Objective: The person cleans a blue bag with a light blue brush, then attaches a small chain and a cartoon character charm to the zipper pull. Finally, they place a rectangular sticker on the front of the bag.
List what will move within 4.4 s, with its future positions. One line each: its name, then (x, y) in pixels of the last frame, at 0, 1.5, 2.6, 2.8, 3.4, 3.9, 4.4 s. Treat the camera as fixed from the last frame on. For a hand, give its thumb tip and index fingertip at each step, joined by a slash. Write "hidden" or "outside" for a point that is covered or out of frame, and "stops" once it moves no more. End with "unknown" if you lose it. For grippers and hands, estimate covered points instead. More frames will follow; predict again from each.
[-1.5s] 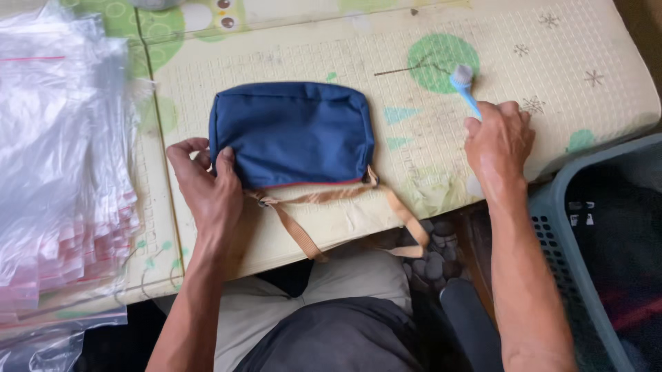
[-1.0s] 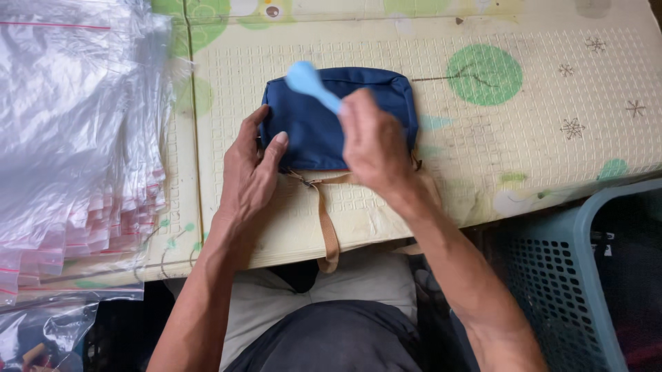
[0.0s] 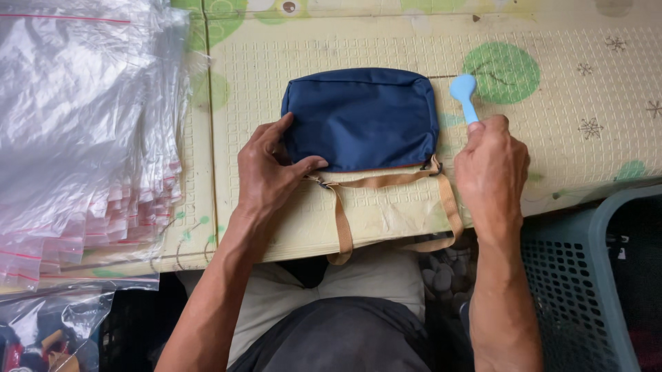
light blue brush: (469, 109) (388, 143) (319, 101) (386, 93) (440, 103) (389, 206) (362, 185)
left hand: (325, 163)/(289, 114) (326, 175)/(285, 113) (309, 161)/(297, 122) (311, 158)/(298, 125) (329, 164)/(304, 134) (339, 176)/(332, 159) (338, 144)/(332, 153)
right hand: (478, 125)/(478, 136) (404, 158)/(404, 177) (335, 105)/(343, 123) (402, 103)/(406, 119) (458, 116)/(451, 135) (408, 222)/(404, 236) (381, 200)/(375, 213)

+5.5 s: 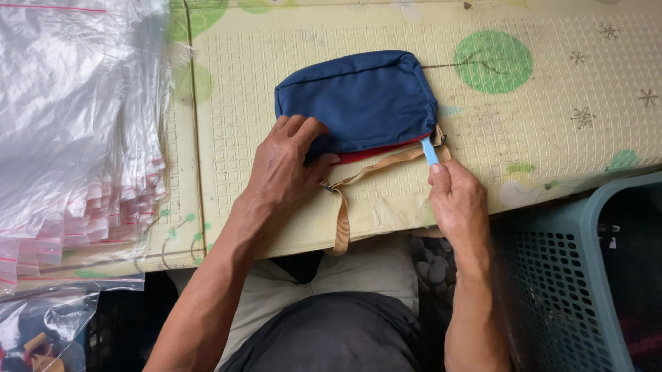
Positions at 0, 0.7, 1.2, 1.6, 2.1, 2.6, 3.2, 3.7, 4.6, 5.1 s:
navy blue bag with red zippers and tan strap: (356, 105) (360, 105) (364, 119) (361, 117) (363, 116) (360, 121) (360, 122) (464, 53) (336, 107) (331, 108)
light blue brush: (429, 152) (354, 168) (465, 161) (450, 100) (295, 118) (355, 184) (501, 188) (557, 182) (439, 159) (393, 138)
left hand: (332, 159)/(322, 139) (334, 135)/(331, 126) (384, 165)/(350, 129) (389, 175)/(393, 134) (375, 179)/(372, 162) (364, 216)/(345, 135) (458, 146)/(424, 129) (459, 40)/(434, 22) (277, 155)/(274, 129) (274, 152)/(269, 130)
right hand: (439, 166)/(432, 181) (368, 183)/(368, 198) (483, 183)/(471, 206) (470, 114)/(460, 135) (310, 117)/(322, 141) (370, 192)/(371, 216) (508, 213)/(492, 227) (557, 210)/(526, 219) (459, 174)/(453, 189) (412, 156)/(408, 176)

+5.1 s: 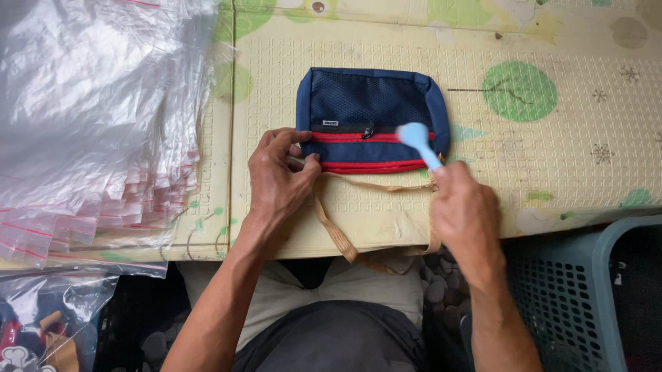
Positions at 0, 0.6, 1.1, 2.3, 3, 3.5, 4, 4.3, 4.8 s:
light blue brush: (428, 155) (325, 90) (451, 90) (377, 103) (363, 155) (369, 137) (445, 109) (443, 100) (430, 184)
left hand: (311, 155)/(309, 134) (312, 157)/(305, 127) (324, 156)/(307, 123) (324, 156)/(305, 122) (324, 157)/(305, 123) (324, 158)/(303, 123) (389, 156)/(380, 115) (388, 153)/(377, 112) (366, 160)/(366, 144)
right hand: (446, 174)/(438, 193) (339, 93)/(346, 110) (460, 101)/(458, 121) (391, 113)/(390, 128) (380, 162)/(383, 176) (383, 155)/(389, 162) (464, 119)/(463, 136) (460, 110)/(454, 133) (448, 196)/(440, 215)

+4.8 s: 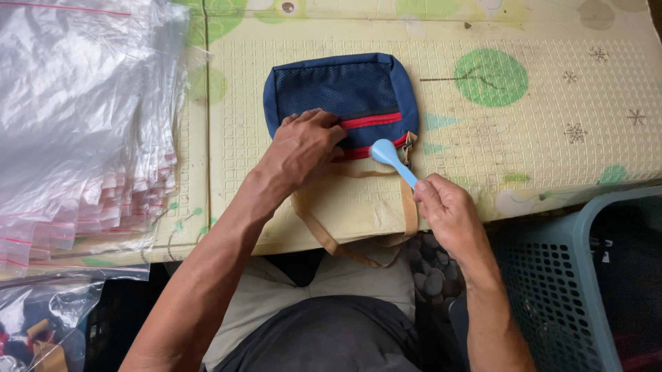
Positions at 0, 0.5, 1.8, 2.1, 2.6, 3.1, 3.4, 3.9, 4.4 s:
light blue brush: (403, 172) (409, 164) (402, 160) (362, 165) (464, 126) (452, 129) stops
left hand: (343, 153)/(342, 138) (335, 117)/(335, 117) (335, 124)/(335, 124) (329, 109)/(334, 114) (330, 108)/(333, 95) (330, 113)/(337, 105) (342, 135)/(337, 120) (339, 150)/(336, 141) (338, 136)/(331, 135)
right hand: (422, 183)/(415, 201) (425, 181)/(418, 197) (419, 179)/(410, 193) (386, 185)/(380, 203) (480, 145)/(479, 152) (386, 170)/(395, 171) (388, 174)/(399, 164) (394, 167)/(400, 162) (320, 190)/(317, 182)

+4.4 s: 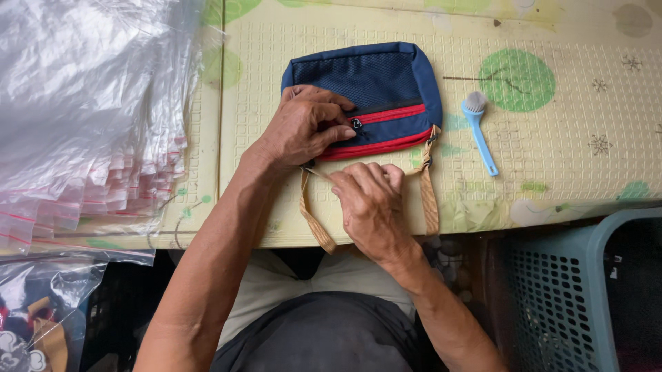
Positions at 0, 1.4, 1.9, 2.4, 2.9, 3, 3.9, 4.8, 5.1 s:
navy blue bag with red zippers and tan strap: (361, 100) (364, 99) (371, 93) (370, 99) stops
left hand: (354, 132)/(347, 131) (361, 168)/(343, 164) (302, 202)/(293, 189) (285, 262)/(263, 249) (261, 239)/(264, 237) (259, 238)/(270, 235) (378, 163)/(368, 152) (352, 146)/(352, 149) (351, 149)/(353, 149)
right hand: (333, 187)/(330, 179) (420, 139)/(422, 122) (444, 119)/(438, 113) (447, 116)/(440, 112) (450, 117)/(441, 113) (449, 117)/(440, 114) (424, 135)/(451, 130) (341, 179)/(348, 181) (397, 163)/(401, 165)

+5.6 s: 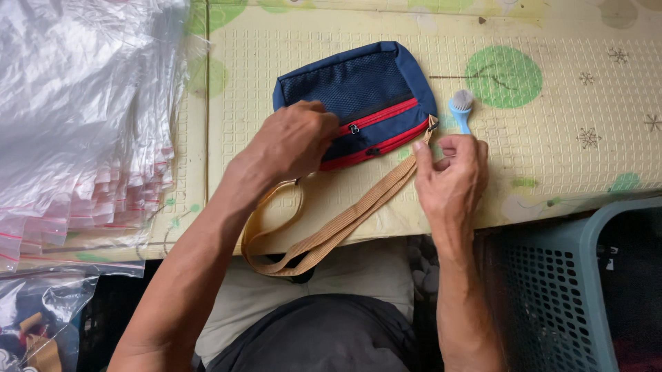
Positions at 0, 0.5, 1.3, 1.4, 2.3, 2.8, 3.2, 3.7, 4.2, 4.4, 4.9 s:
left hand: (327, 146)/(326, 143) (388, 143)/(388, 134) (383, 130)/(383, 126) (384, 130)/(385, 125) (381, 139)/(386, 129) (384, 140)/(386, 132) (381, 144)/(388, 132) (385, 137)/(383, 128) (385, 143)/(385, 136) (382, 143)/(387, 131) (381, 131)/(380, 124)
right hand: (424, 147)/(443, 145) (409, 138)/(420, 141) (421, 116)/(447, 102) (423, 110)/(447, 99) (418, 121)/(437, 104) (405, 143)/(405, 148) (420, 124)/(439, 95) (405, 157)/(430, 141) (416, 124)/(437, 115) (416, 105)/(436, 91) (405, 146)/(407, 145)

